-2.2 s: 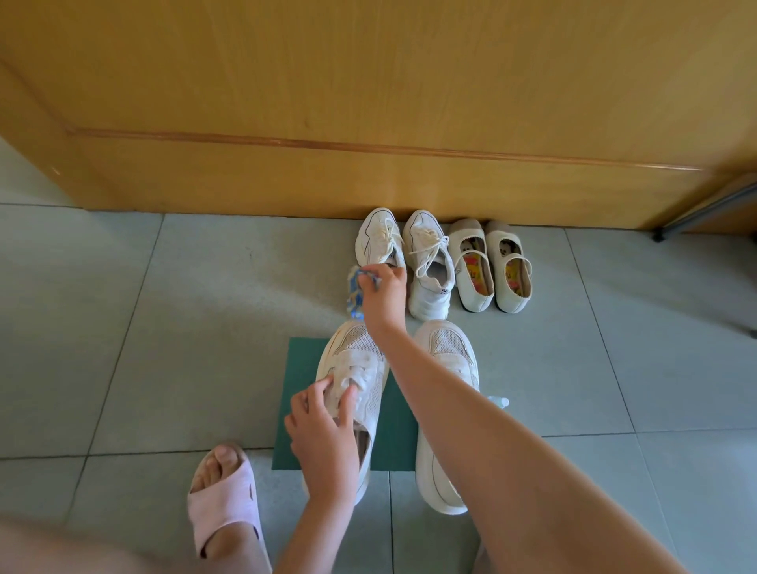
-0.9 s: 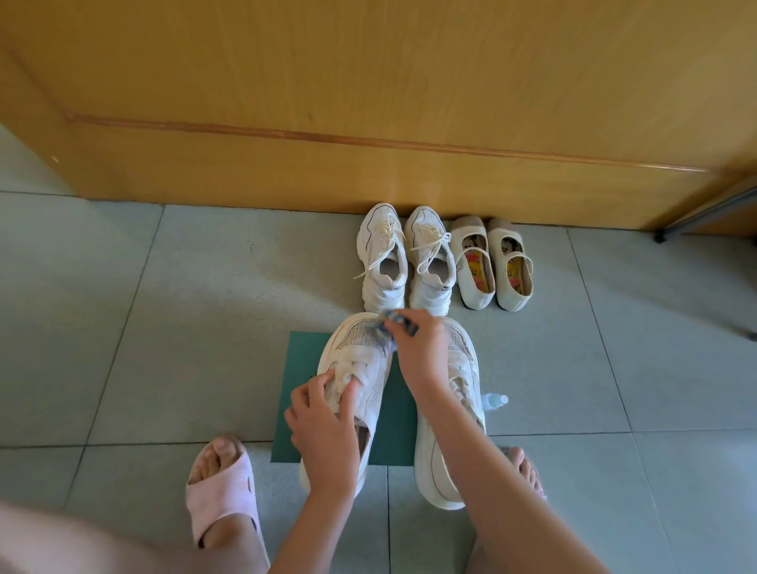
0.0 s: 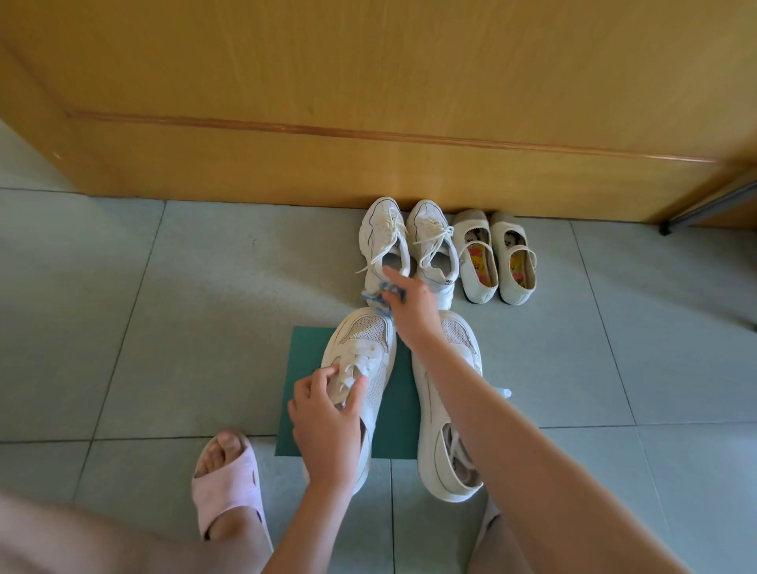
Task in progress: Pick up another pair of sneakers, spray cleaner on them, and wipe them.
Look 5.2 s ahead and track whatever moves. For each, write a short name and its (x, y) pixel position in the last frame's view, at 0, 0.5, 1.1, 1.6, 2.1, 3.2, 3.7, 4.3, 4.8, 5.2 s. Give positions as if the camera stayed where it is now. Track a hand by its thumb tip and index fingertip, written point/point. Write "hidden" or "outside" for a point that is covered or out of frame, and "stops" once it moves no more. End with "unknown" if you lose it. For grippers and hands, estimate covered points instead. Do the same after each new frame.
blue and white cloth: (382, 297) (391, 321) (385, 387) (379, 455) (379, 468) (288, 330) (342, 290) (328, 328) (319, 369) (310, 344)
white mesh-toe sneaker with laces: (352, 388) (353, 395) (354, 399) (355, 398) (355, 400) (347, 403) (350, 405) stops
left hand: (362, 376)/(339, 371) (344, 370)/(332, 364) (347, 367)/(333, 369) (354, 370)/(338, 366) (358, 373)/(336, 370) (289, 318)/(286, 316) (347, 283)/(342, 275) (334, 324)/(333, 336) (328, 364)/(327, 356) (311, 337)/(310, 334)
right hand: (391, 292)/(382, 273) (391, 323)/(391, 312) (384, 388)/(389, 372) (372, 458)/(371, 441) (371, 471)/(375, 450) (328, 369)/(377, 333) (345, 385)/(376, 333) (353, 380)/(377, 334) (348, 376)/(376, 334) (348, 375)/(376, 334)

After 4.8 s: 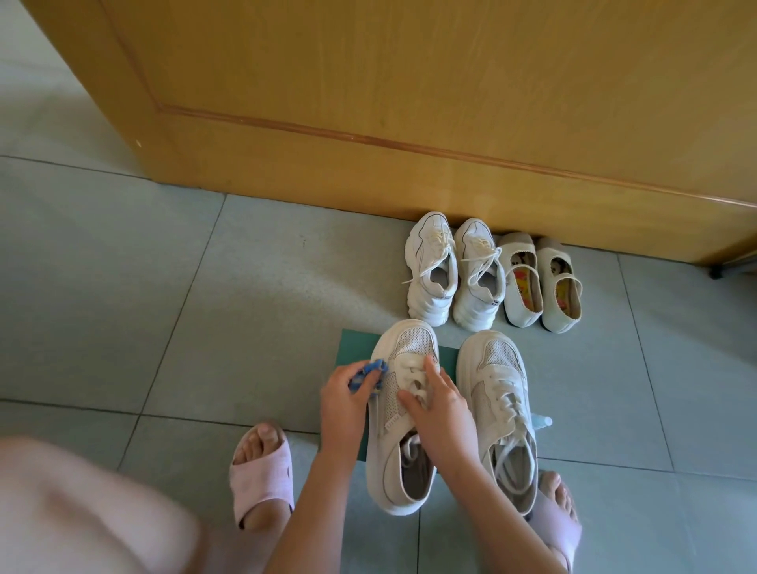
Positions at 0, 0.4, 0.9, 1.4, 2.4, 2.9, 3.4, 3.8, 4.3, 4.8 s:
blue and white cloth: (369, 374) (364, 349) (409, 316) (388, 346) (380, 360) (378, 364) (436, 319) (405, 324) (383, 357) (365, 387)
left hand: (379, 370)/(377, 362) (367, 342)/(364, 339) (408, 312)/(409, 308) (385, 341)/(385, 337) (382, 353)/(377, 345) (379, 358)/(376, 349) (436, 320)/(437, 311) (410, 322)/(407, 313) (389, 353)/(385, 348) (373, 377)/(370, 374)

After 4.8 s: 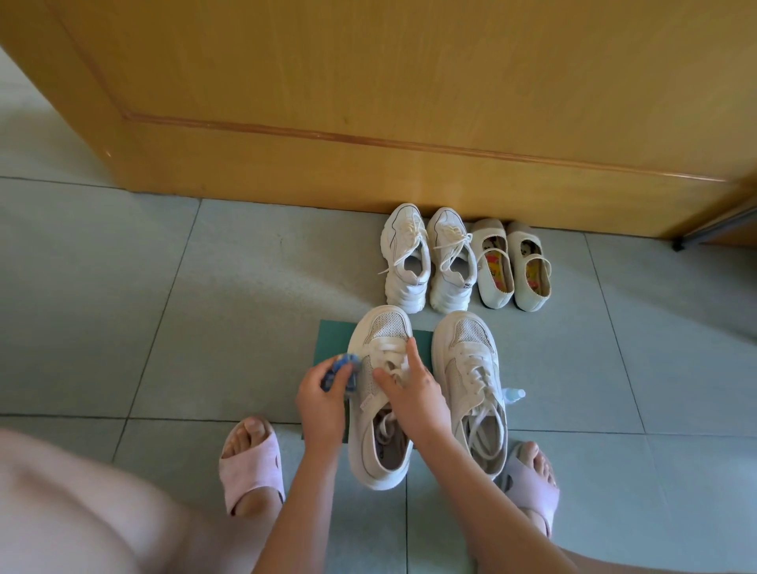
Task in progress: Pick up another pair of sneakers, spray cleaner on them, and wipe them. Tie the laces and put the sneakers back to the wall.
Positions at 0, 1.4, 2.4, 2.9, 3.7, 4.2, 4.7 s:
blue and white cloth: (342, 372) (366, 523) (334, 400) (341, 421) stops
white mesh-toe sneaker with laces: (381, 396) (378, 399) (381, 401) (391, 404) (390, 403) (393, 410) (396, 410)
left hand: (349, 362)/(347, 360) (374, 463)/(375, 464) (328, 385)/(327, 372) (388, 394)/(386, 383) (383, 418)/(377, 389) (411, 388)/(412, 386) (420, 373)/(421, 405)
right hand: (376, 365)/(413, 330) (382, 389)/(408, 349) (410, 405)/(403, 401) (422, 406)/(422, 397) (403, 418)/(407, 409) (411, 374)/(411, 406) (431, 314)/(442, 340)

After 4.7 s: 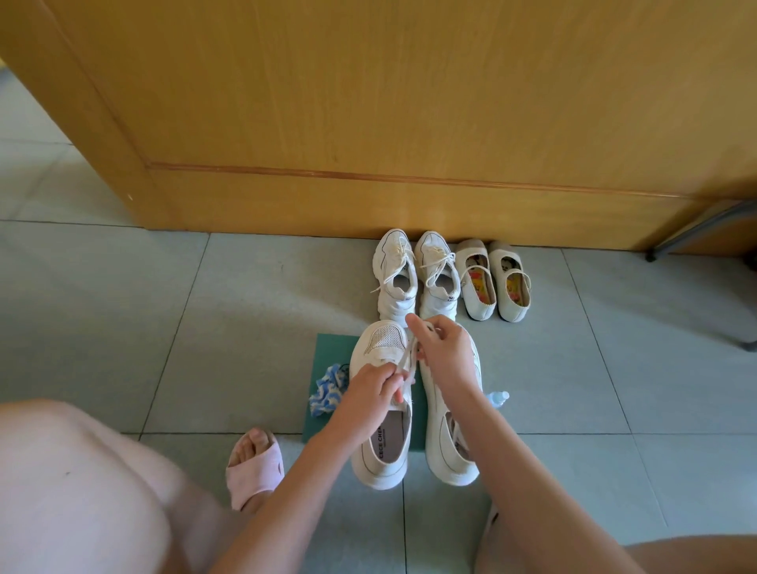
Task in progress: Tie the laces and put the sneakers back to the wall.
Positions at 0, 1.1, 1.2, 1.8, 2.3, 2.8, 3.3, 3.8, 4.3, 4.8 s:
left hand: (403, 370)/(405, 398) (409, 362)/(406, 385) (399, 357)/(405, 376) (392, 372)/(394, 362) (398, 370)/(400, 359) (399, 371)/(395, 364) (393, 359)/(396, 359) (347, 383)/(347, 389) (386, 398)/(377, 381) (365, 378)/(364, 396)
right hand: (409, 316)/(419, 339) (396, 349)/(400, 376) (403, 355)/(405, 370) (406, 373)/(398, 373) (396, 373)/(387, 361) (449, 352)/(435, 349) (393, 378)/(391, 372) (429, 382)/(432, 399) (415, 377)/(414, 383) (420, 380)/(419, 378)

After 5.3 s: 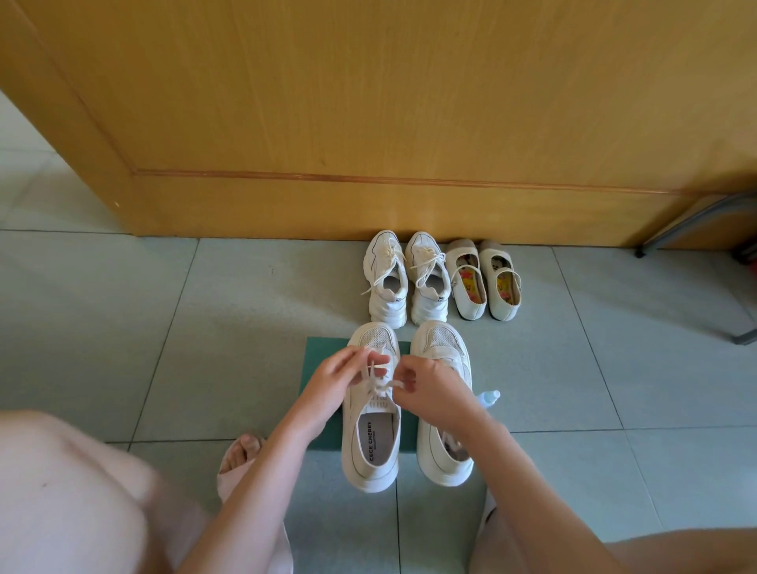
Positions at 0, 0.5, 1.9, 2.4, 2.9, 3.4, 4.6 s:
left hand: (368, 349)/(386, 364) (387, 371)/(392, 388) (386, 373)/(388, 368) (373, 378)/(374, 373) (379, 377)/(381, 371) (377, 375)/(374, 370) (334, 375)/(336, 378)
right hand: (393, 385)/(396, 384) (389, 359)/(387, 357) (382, 389)/(386, 383) (375, 374)/(370, 370) (390, 375)/(378, 356) (391, 371)/(391, 358) (417, 387)/(410, 384)

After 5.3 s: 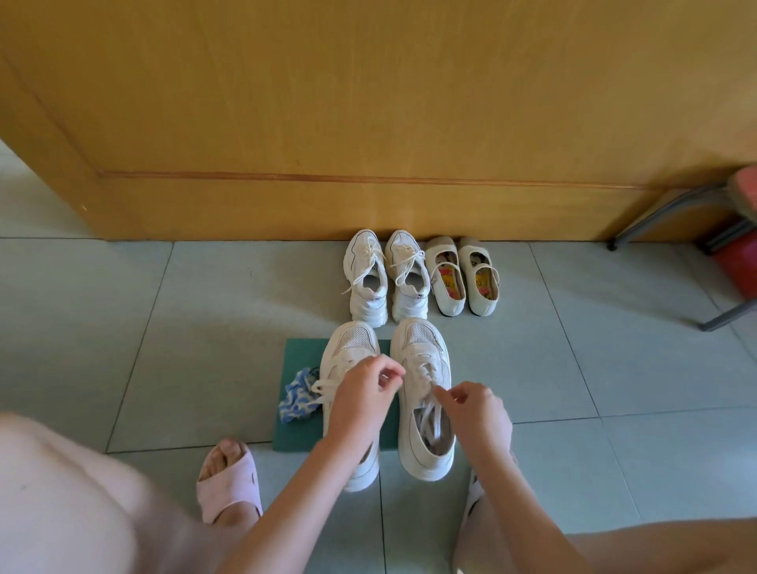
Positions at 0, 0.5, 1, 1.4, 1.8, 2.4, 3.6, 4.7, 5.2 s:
left hand: (402, 372)/(403, 368) (419, 395)/(422, 377) (435, 377)/(436, 371) (439, 372)/(441, 377) (428, 359)/(434, 370) (431, 360)/(441, 372) (436, 365)/(437, 362) (444, 373)/(437, 365) (438, 370)/(435, 367)
right hand: (439, 382)/(448, 401) (436, 395)/(442, 396) (446, 374)/(445, 396) (446, 357)/(441, 374) (473, 323)/(476, 332) (445, 374)/(439, 390) (438, 384)/(441, 382) (438, 373)/(432, 370) (439, 371)/(436, 363)

